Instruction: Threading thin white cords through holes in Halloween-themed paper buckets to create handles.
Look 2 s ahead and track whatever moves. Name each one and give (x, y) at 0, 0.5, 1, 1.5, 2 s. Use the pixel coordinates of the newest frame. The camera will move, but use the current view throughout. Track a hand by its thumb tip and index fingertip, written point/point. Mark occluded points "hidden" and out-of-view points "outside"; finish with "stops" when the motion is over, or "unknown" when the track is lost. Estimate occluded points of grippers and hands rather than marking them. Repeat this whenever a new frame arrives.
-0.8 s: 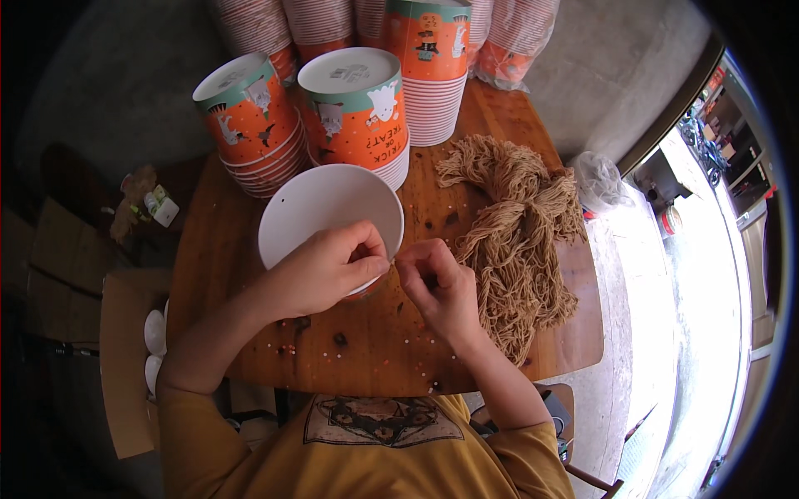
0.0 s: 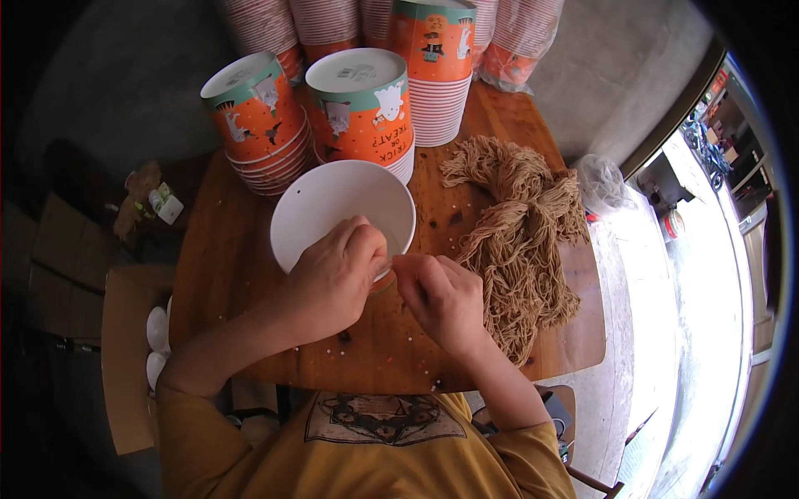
orange Halloween paper bucket with white interior: (343, 223) (340, 227) (376, 247) (375, 240) (364, 234)
thin white cord: (385, 268) (404, 271) (350, 281) (357, 260) (360, 259)
left hand: (378, 264)/(372, 253) (357, 298)/(357, 282) (333, 295)/(327, 287) (333, 285)/(328, 283) (333, 314)/(341, 301)
right hand: (400, 273)/(401, 259) (442, 283)/(445, 275) (369, 261)/(369, 249) (372, 243)/(385, 237) (374, 240)/(386, 233)

